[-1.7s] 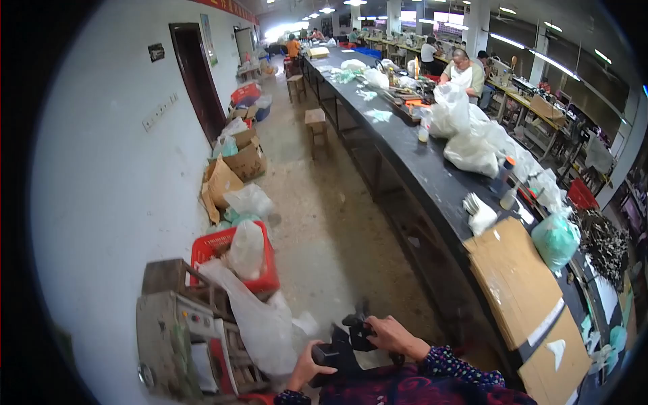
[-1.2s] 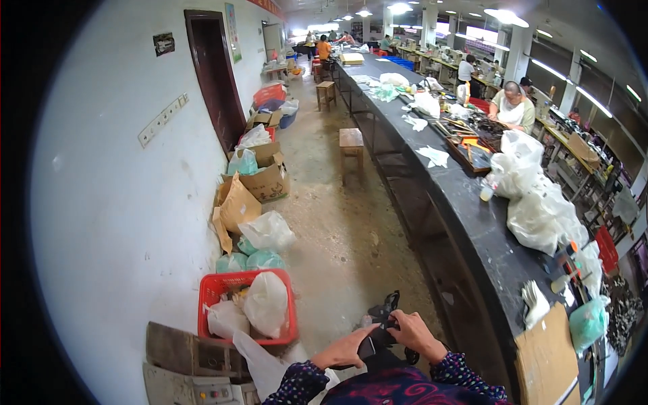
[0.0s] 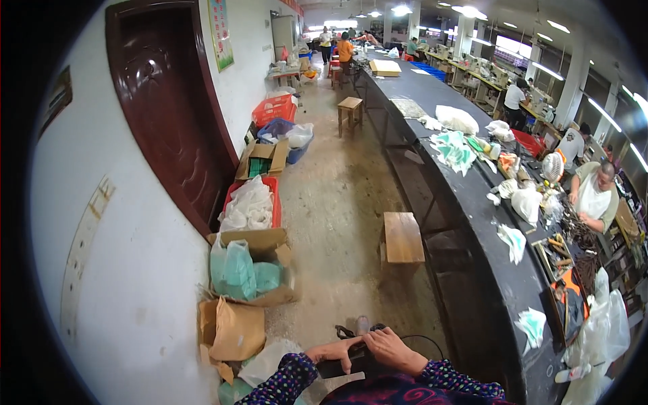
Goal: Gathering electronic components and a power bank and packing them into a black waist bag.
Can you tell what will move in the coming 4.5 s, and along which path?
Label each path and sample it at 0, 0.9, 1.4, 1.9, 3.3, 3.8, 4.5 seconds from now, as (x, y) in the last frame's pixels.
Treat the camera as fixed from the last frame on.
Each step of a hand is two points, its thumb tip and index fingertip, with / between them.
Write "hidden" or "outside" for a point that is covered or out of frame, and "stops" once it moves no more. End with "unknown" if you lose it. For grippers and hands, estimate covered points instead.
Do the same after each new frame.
black electronic unit with bundled cables: (360, 340) (326, 156) (324, 118) (319, 97) (318, 73) (326, 68) (330, 61)
small dark rectangular power bank: (336, 367) (311, 164) (313, 127) (310, 103) (311, 76) (319, 70) (323, 64)
left hand: (347, 370)/(371, 347) (316, 163)/(333, 161) (318, 125)/(329, 126) (313, 102)/(320, 103) (313, 76)/(316, 76) (320, 70)/(324, 71) (324, 63)/(327, 64)
right hand: (372, 347)/(366, 339) (332, 160)/(326, 155) (328, 117)/(326, 114) (328, 94)/(326, 92) (330, 71)/(331, 71) (337, 68)/(337, 68) (338, 61)/(339, 61)

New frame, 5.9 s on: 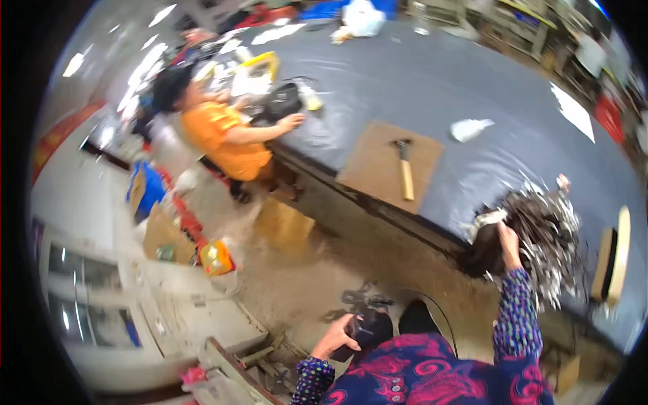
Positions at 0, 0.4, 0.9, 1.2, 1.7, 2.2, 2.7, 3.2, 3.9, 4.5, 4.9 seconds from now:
bundle of brown straps with white ends: (526, 241) (520, 230) (517, 235) (511, 235) (512, 211) (525, 243) (528, 329) outside outside hidden hidden
black electronic unit with bundled cables: (366, 307) (368, 301) (371, 303) (367, 301) (365, 299) (377, 298) (387, 313) (452, 357) outside hidden hidden
small dark rectangular power bank: (349, 339) (356, 334) (367, 342) (367, 340) (366, 335) (366, 332) (359, 329) (424, 364) outside hidden hidden
left hand: (357, 349)/(360, 323) (363, 342)/(364, 315) (375, 341)/(372, 315) (375, 339)/(369, 313) (375, 333)/(368, 307) (374, 336)/(376, 309) (361, 342)/(375, 319) (420, 375)/(439, 359) outside unknown
right hand: (500, 227)/(494, 232) (492, 203)/(488, 208) (502, 207)/(498, 222) (518, 207)/(510, 219) (504, 181)/(495, 178) (535, 226)/(533, 215) (550, 381)/(551, 369) outside unknown

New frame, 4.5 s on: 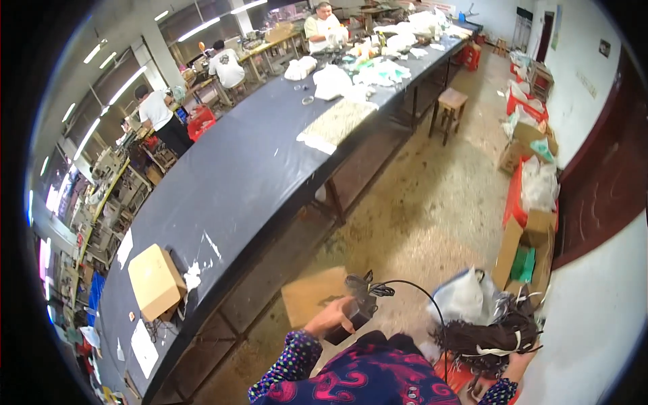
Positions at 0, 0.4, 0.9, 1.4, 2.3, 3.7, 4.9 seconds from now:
bundle of brown straps with white ends: (490, 336) (512, 245) (527, 154) (529, 111) (523, 72) (518, 56) (497, 28)
black electronic unit with bundled cables: (364, 294) (426, 185) (466, 109) (485, 79) (491, 51) (497, 36) (485, 25)
small dark rectangular power bank: (346, 322) (413, 204) (461, 115) (483, 81) (490, 52) (495, 36) (486, 26)
left hand: (352, 327)/(356, 301) (420, 207)/(420, 195) (467, 117)/(465, 114) (485, 82)/(483, 81) (493, 52)/(491, 53) (496, 35)/(496, 37) (488, 26)/(486, 26)
right hand: (536, 335)/(532, 325) (551, 232)/(544, 228) (549, 143)/(544, 142) (546, 102)/(542, 101) (531, 65)/(529, 65) (520, 51)/(522, 51) (500, 27)/(499, 27)

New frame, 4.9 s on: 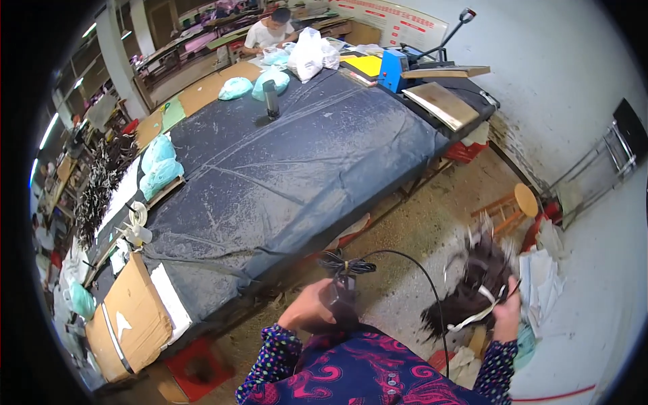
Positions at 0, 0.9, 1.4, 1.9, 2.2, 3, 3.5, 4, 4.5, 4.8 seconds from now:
bundle of brown straps with white ends: (476, 286) (341, 143) stops
black electronic unit with bundled cables: (344, 273) (341, 177) (360, 160) (371, 171) (372, 179) (328, 184) (335, 178) (336, 197) (332, 210) (333, 210)
small dark rectangular power bank: (331, 306) (367, 196) (391, 167) (393, 175) (395, 182) (347, 195) (344, 195) (350, 214) (351, 222) (353, 221)
left hand: (334, 320)/(340, 287) (377, 194)/(350, 188) (402, 162)/(374, 169) (409, 171)/(382, 175) (410, 178)/(384, 181) (364, 200)/(338, 190) (359, 206)/(339, 189) (364, 224)/(338, 206) (365, 233)/(341, 218) (369, 233)/(347, 220)
right hand: (508, 275)/(499, 268) (368, 118)/(373, 120) (378, 85)/(380, 86) (371, 93)/(370, 93) (368, 88)/(368, 88) (368, 146)/(365, 149) (348, 172)/(334, 170) (354, 182)/(342, 181) (345, 209)/(336, 209) (344, 211)/(341, 212)

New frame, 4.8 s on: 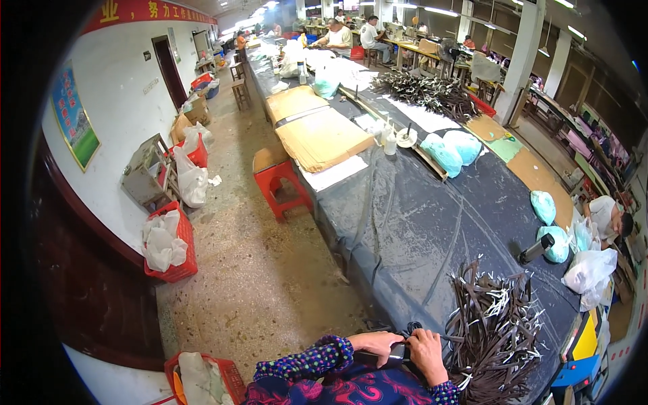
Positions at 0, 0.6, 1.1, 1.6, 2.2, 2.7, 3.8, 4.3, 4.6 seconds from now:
black electronic unit with bundled cables: (411, 334) (413, 335) (415, 335) (418, 335) (421, 334) (421, 343) (439, 285) (440, 253) (441, 260)
small dark rectangular power bank: (396, 352) (395, 352) (398, 352) (399, 353) (404, 351) (405, 359) (420, 292) (406, 277) (409, 287)
left hand: (379, 366)/(399, 347) (380, 363)/(401, 346) (382, 362)/(402, 346) (384, 361)/(403, 346) (388, 358)/(405, 345) (390, 365)/(409, 353) (408, 302)/(436, 282) (406, 288)/(406, 273) (408, 295)/(410, 279)
right hand: (410, 345)/(409, 342) (410, 345)/(410, 345) (412, 347)/(412, 344) (413, 347)/(413, 345) (417, 345)/(416, 343) (418, 353)/(417, 351) (446, 294)/(447, 293) (448, 263)/(450, 262) (451, 271)/(452, 271)

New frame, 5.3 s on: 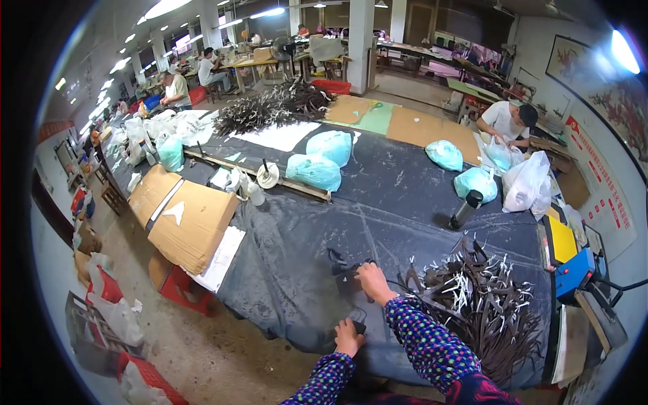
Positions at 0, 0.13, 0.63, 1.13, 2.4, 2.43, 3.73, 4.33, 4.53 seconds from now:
black electronic unit with bundled cables: (350, 271) (355, 276) (359, 274) (362, 276) (372, 269) (372, 267) (386, 341) outside outside
small dark rectangular power bank: (356, 328) (358, 331) (365, 333) (360, 332) (362, 342) (362, 343) (372, 383) outside outside
left hand: (360, 337)/(351, 323) (362, 341)/(353, 326) (369, 338)/(359, 327) (361, 342)/(351, 334) (360, 363)/(345, 343) (358, 364)/(342, 344) (373, 402)/(361, 379) outside outside
right hand: (358, 275)/(359, 273) (363, 280)/(363, 277) (378, 292)/(378, 271) (435, 332)/(432, 321) (376, 266)/(382, 266) (374, 267)/(380, 264) (403, 326)/(401, 326) outside outside

